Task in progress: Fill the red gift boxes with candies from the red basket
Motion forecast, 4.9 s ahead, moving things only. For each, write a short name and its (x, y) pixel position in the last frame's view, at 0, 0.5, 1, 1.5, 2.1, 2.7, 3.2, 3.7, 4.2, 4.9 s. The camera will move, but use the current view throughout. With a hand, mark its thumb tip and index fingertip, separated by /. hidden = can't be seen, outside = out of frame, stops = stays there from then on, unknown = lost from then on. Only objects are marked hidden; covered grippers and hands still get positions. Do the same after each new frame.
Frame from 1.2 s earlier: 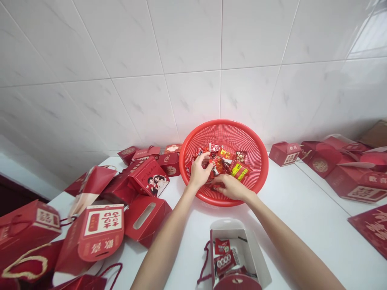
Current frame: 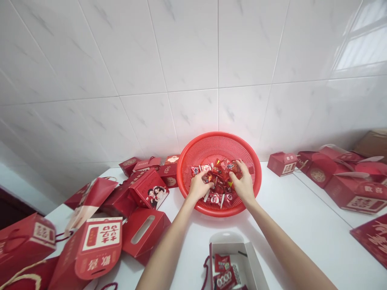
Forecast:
red plastic basket: (219, 174) (221, 172) (219, 170) (220, 171) (219, 171) (220, 171) (213, 168) stops
left hand: (212, 184)/(209, 170) (212, 177)/(213, 167) (207, 183)/(206, 173) (210, 184)/(207, 175) (215, 187)/(213, 177) (208, 174)/(209, 179) (208, 171)/(209, 173) (210, 177)/(217, 177) (213, 188)/(221, 183) (214, 177)/(217, 178)
right hand: (231, 171)/(232, 160) (220, 178)/(221, 175) (233, 168)/(234, 165) (223, 181)/(222, 169) (226, 179)/(226, 165) (220, 177)/(224, 165) (221, 186)/(221, 184) (229, 169)/(233, 172) (232, 166)/(234, 169) (236, 163)/(237, 166)

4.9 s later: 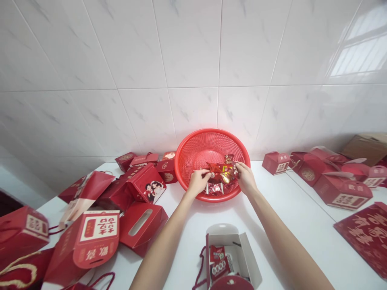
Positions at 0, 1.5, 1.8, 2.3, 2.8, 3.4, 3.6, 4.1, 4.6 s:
left hand: (210, 174)/(214, 175) (214, 177)/(215, 170) (205, 174)/(212, 169) (205, 179)/(205, 168) (207, 177)/(206, 168) (204, 171)/(200, 162) (206, 170)/(200, 162) (202, 165)/(198, 160) (200, 175)/(193, 155)
right hand: (233, 161)/(234, 164) (218, 172)/(218, 170) (221, 170)/(222, 167) (226, 167)/(227, 165) (226, 167)/(226, 166) (224, 169)/(224, 167) stops

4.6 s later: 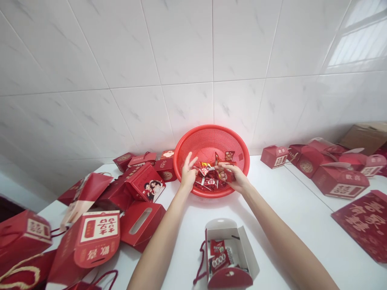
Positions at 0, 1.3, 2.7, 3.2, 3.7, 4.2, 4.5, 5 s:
handful of red and gold wrapped candies: (224, 173) (224, 173) (227, 167) (222, 171) (229, 167) (231, 165) (233, 166) (235, 171)
red and white wrapped candy: hidden hidden hidden hidden hidden (210, 170) (209, 169) (201, 177)
left hand: (198, 172)/(191, 152) (204, 165)/(201, 162) (192, 162)/(187, 152) (214, 168)/(215, 155) (209, 182)/(216, 175) (210, 166)/(209, 170) (211, 162)/(208, 167) (212, 180)/(214, 176)
right hand: (220, 166)/(220, 164) (221, 165)/(220, 165) (222, 165)/(224, 160) (217, 171)/(215, 165) (226, 164)/(227, 159) (228, 163)/(229, 158) (231, 164)/(231, 157) (231, 176)/(227, 170)

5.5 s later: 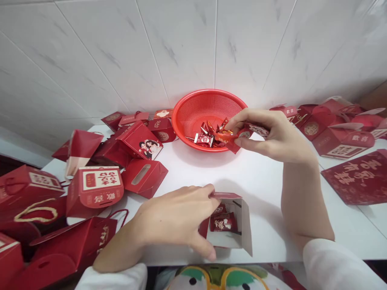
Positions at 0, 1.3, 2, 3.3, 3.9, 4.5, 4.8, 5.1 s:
red gift box with rounded flap and cord: (225, 222) (221, 176) (214, 178) (208, 179) (212, 180) (287, 139) (285, 128) (282, 125)
handful of red and gold wrapped candies: (238, 135) (226, 140) hidden hidden hidden hidden hidden hidden
left hand: (219, 258)/(215, 213) (211, 198)/(226, 159) (209, 194)/(221, 154) (206, 172)/(202, 168) (210, 182)/(213, 171) (216, 184)/(219, 169) stops
right hand: (236, 143)/(231, 134) (225, 141)/(215, 142) (215, 128)/(209, 125) (220, 173)/(222, 176) (205, 189)/(212, 169) (287, 133)/(295, 128) (282, 121)/(288, 116) (279, 115)/(286, 111)

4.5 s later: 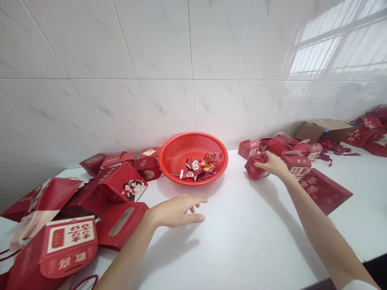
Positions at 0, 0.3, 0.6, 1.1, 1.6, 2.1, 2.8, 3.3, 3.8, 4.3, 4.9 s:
red gift box with rounded flap and cord: (257, 167) (254, 158) stops
red gift box with wedding couple picture: (127, 184) (127, 184) (127, 184) (127, 184) (125, 185) (168, 205) (184, 212) (194, 216) (210, 220) stops
small bunch of red and white wrapped candies: (195, 165) (195, 165) (195, 165) (195, 165) (195, 165) (195, 165) (195, 165) (195, 165) (195, 167) (203, 157) (201, 157)
left hand: (203, 218)/(205, 202) (203, 219)/(206, 204) (202, 220)/(205, 205) (189, 201)/(194, 190) (116, 179)/(120, 170) (162, 177)/(168, 170) (175, 187)/(176, 188) (189, 196)/(191, 193) (186, 171)/(187, 175) (192, 176)/(193, 174) (190, 169)/(195, 164)
right hand: (255, 162)/(260, 158) (250, 153)/(255, 148) (248, 148)/(252, 145) (225, 144)/(224, 134) (188, 182)/(182, 181) (163, 190)/(165, 183) (192, 185)/(188, 188) (199, 165)/(198, 167) (195, 171)/(197, 169) (199, 162)/(204, 162) (199, 161)/(204, 160)

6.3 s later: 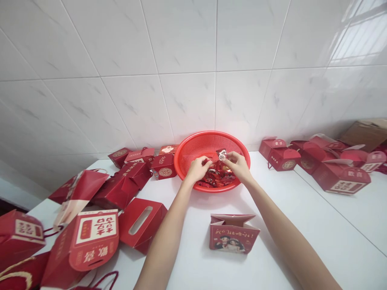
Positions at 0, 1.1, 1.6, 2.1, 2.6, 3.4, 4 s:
small bunch of red and white wrapped candies: (223, 155) (223, 155) (218, 161) (226, 156) (229, 157) stops
left hand: (211, 161)/(211, 165) (214, 160)/(214, 160) (215, 163)/(216, 155) (212, 181)/(221, 186) (213, 164)/(215, 159) (213, 183)/(218, 180) (213, 185)/(217, 180)
right hand: (220, 158)/(224, 159) (222, 157)/(222, 158) (217, 164)/(214, 160) (226, 157)/(226, 158) (226, 158)/(226, 158) stops

